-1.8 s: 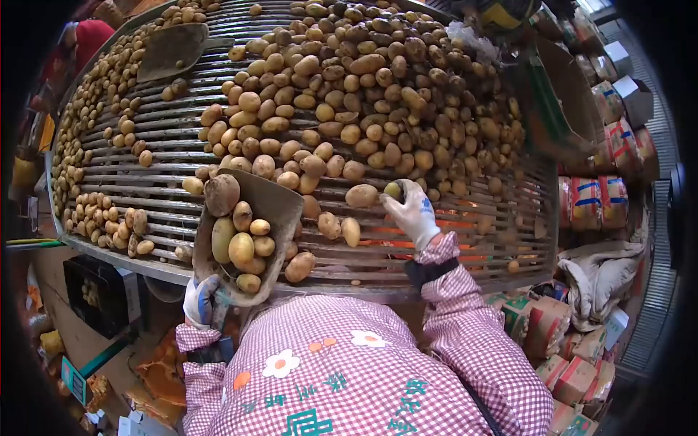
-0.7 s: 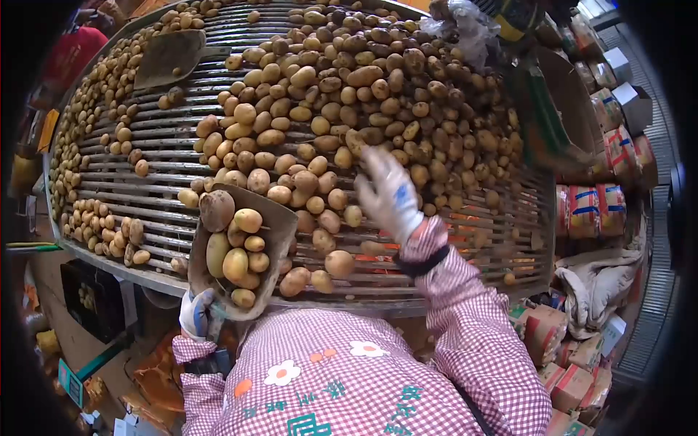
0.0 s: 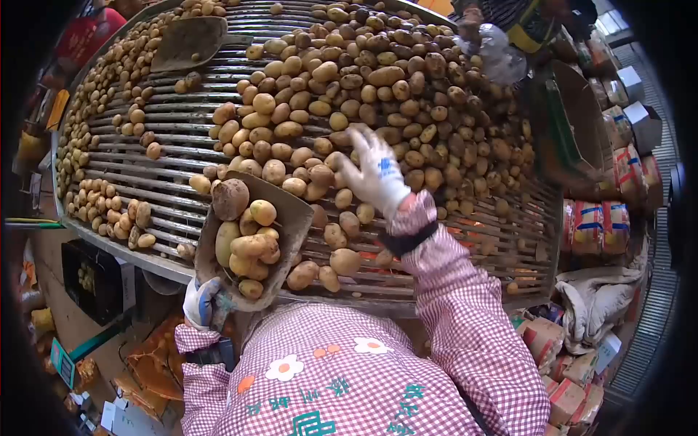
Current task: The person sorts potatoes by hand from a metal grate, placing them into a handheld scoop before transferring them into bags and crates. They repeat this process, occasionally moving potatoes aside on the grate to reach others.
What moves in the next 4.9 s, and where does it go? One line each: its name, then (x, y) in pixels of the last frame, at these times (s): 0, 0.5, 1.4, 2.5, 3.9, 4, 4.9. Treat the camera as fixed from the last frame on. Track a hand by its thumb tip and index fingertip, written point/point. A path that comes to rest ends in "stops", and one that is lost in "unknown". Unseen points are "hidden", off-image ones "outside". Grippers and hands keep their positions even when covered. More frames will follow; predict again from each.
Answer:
long blemished potato: (250, 246) (256, 243) (255, 242) (251, 246) (257, 242) (258, 241) (259, 236)
small yellow potato: hidden hidden hidden (455, 189) (420, 250) (416, 252) hidden
left hand: (214, 281)/(220, 268) (215, 280)/(220, 268) (213, 283)/(218, 266) (215, 285)/(218, 269) (213, 282)/(219, 267) (214, 282)/(220, 266) (225, 290)/(219, 266)
right hand: (339, 158)/(350, 128) (331, 235)/(323, 202) (424, 202)/(436, 177) (464, 191)/(455, 181) (412, 231)/(404, 223) (423, 224)/(398, 213) (231, 292)/(204, 272)

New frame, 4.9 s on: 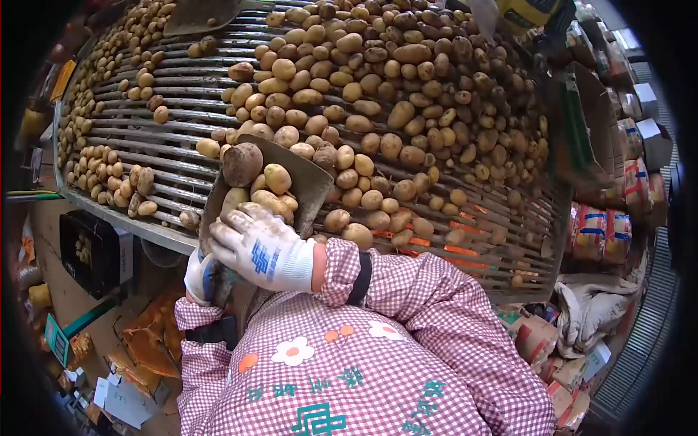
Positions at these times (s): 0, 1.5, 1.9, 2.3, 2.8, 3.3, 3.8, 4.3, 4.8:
metal scoop: (267, 196) (212, 237) (198, 249) (179, 238) (136, 215) (162, 171) (180, 167) (181, 167) (187, 173)
round yellow-green potato: (277, 178) (213, 203) (195, 219) (190, 215) (140, 188) (170, 149) (191, 145) (193, 142) (197, 149)
long blemished potato: (272, 205) (221, 239) (203, 249) (192, 246) (146, 218) (170, 181) (190, 173) (189, 172) (196, 179)
slim yellow potato: hidden (194, 283) (184, 291) (159, 277) (123, 252) (137, 208) (153, 199) (155, 198) (160, 205)
left hand: (230, 261)/(226, 235) (187, 290)/(188, 265) (175, 306)/(178, 284) (138, 230)/(157, 214) (116, 258)/(122, 237) (130, 211)/(141, 193) (147, 209)/(153, 192) (147, 206)/(157, 184) (149, 213)/(158, 196)
right hand: (239, 264)/(210, 241) (359, 189)/(373, 157) (319, 187)/(337, 147) (255, 162)/(271, 124) (173, 97)/(176, 73) (259, 62)/(275, 44) (388, 36)/(412, 23) (267, 110)/(267, 81) (371, 70)/(389, 52)

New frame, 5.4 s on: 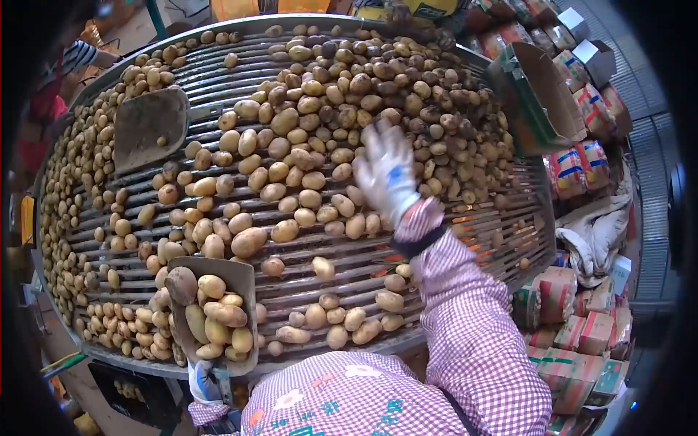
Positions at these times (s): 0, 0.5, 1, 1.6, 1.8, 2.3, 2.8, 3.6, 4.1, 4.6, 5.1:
right hand: (358, 160)/(373, 126) (307, 207)/(310, 170) (331, 163)/(332, 137) (333, 134)/(350, 105) (317, 127)/(337, 100) (228, 217)/(208, 200) (354, 119)/(373, 94) (321, 163)/(328, 146) (344, 212)/(339, 170) (390, 155)/(403, 134) (380, 244)/(389, 212)

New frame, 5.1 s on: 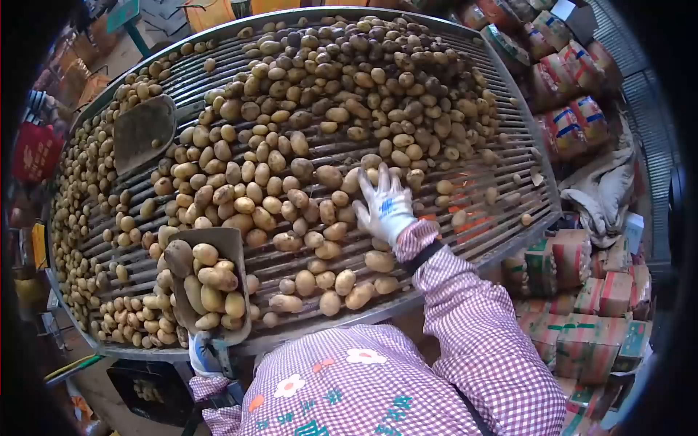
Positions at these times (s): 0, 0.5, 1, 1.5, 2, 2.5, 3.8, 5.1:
metal scoop: (209, 283) (208, 282) (260, 295) (270, 299) (268, 299) (267, 300) (278, 297) (313, 263)
round yellow-green potato: (205, 254) (202, 251) (244, 270) (255, 273) (250, 271) (251, 272) (263, 268) (308, 228)
long blemished potato: (218, 279) (215, 272) (264, 291) (276, 294) (271, 291) (272, 291) (284, 290) (329, 248)
slim yellow potato: (208, 320) (213, 321) (276, 340) (287, 340) (283, 339) (284, 339) (293, 334) (315, 302)
left hand: (203, 333)/(205, 318) (219, 339)/(215, 319) (266, 333)/(259, 313) (285, 347)/(277, 327) (287, 352)/(272, 334) (290, 351)/(273, 334) (295, 340)/(275, 318) (321, 315)/(295, 295)
right hand: (358, 203)/(364, 171) (361, 269)/(355, 238) (429, 99)/(445, 79) (410, 145)/(417, 119) (422, 168)/(422, 138) (371, 184)/(366, 156) (344, 189)/(328, 171) (323, 221)/(303, 200)

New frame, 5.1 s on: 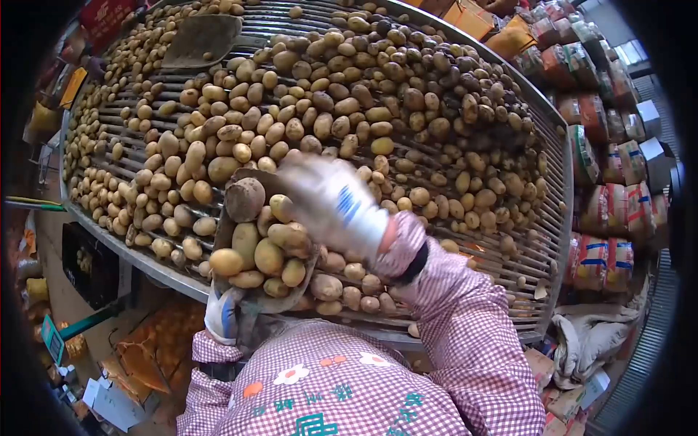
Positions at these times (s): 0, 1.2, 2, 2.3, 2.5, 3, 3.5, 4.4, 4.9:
metal scoop: (267, 242) (271, 235) (268, 240) (267, 239) (266, 239) (265, 239) (266, 237) (273, 244) (237, 247)
round yellow-green potato: (282, 207) (283, 207) (278, 205) (275, 205) (276, 205) (277, 205) (276, 205) (283, 208) (245, 216)
oval greenish potato: (382, 146) (372, 132) (263, 248) (259, 248) (260, 247) (255, 240) (251, 221) (258, 223) (228, 235)
oval yellow potato: (227, 262) (228, 272) (227, 271) (225, 271) (225, 271) (228, 271) (227, 271) (229, 273) (213, 286)
oval tan potato: hidden hidden hidden hidden (446, 194) (260, 270) (250, 295) (254, 297) (240, 308)
large yellow potato: hidden hidden hidden (432, 257) (432, 257) (432, 257) (432, 257) (405, 252) (239, 275)
left hand: (243, 294)/(233, 260) (242, 292)/(237, 261) (240, 294)/(242, 282) (238, 291)/(239, 273) (239, 292)/(239, 273) (251, 299)/(250, 279) (254, 300)/(243, 280) (250, 297)/(248, 278) (229, 303)/(228, 275)
right hand: (287, 207)/(281, 175) (366, 137)/(374, 123) (415, 167)/(421, 156) (453, 182)/(466, 174) (442, 193)/(449, 179) (349, 247)/(350, 214) (454, 234)/(464, 214) (419, 263)/(398, 224) (253, 292)/(230, 246)

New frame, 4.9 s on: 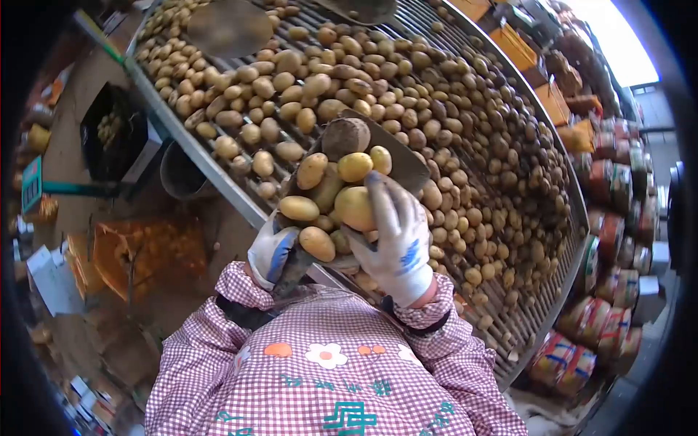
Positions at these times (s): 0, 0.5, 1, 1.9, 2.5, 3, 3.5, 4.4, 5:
metal scoop: (351, 183) (217, 221) (193, 265) (199, 348) (256, 161) (439, 155) (453, 193) (450, 207) (429, 167)
round yellow-green potato: (378, 160) (215, 187) (182, 245) hidden hidden hidden hidden hidden hidden
oval greenish potato: (354, 167) (211, 202) (186, 261) hidden hidden hidden hidden hidden hidden
oval yellow potato: (299, 208) (210, 258) (206, 308) hidden hidden hidden hidden hidden hidden
oval tan potato: (317, 243) (233, 280) (228, 316) hidden hidden hidden hidden hidden hidden
large yellow potato: (357, 207) (228, 269) (205, 321) hidden hidden hidden hidden hidden hidden
pair of large tan potatoes: hidden hidden hidden hidden hidden hidden hidden (348, 62) (295, 37)
left hand: (312, 232)/(319, 205) (223, 279)/(215, 250) (222, 319)/(216, 302) (218, 373)/(196, 366) (220, 225)/(220, 209) (307, 115)/(320, 90) (266, 34)/(270, 14) (335, 60)/(356, 66) (301, 23)/(317, 35)
right hand: (353, 231)/(377, 175) (244, 289)/(218, 253) (221, 323)/(184, 312) (262, 300)/(246, 285) (299, 218)/(293, 193) (426, 185)/(408, 179) (426, 202)/(419, 201) (412, 221)/(415, 218) (390, 193)/(392, 188)

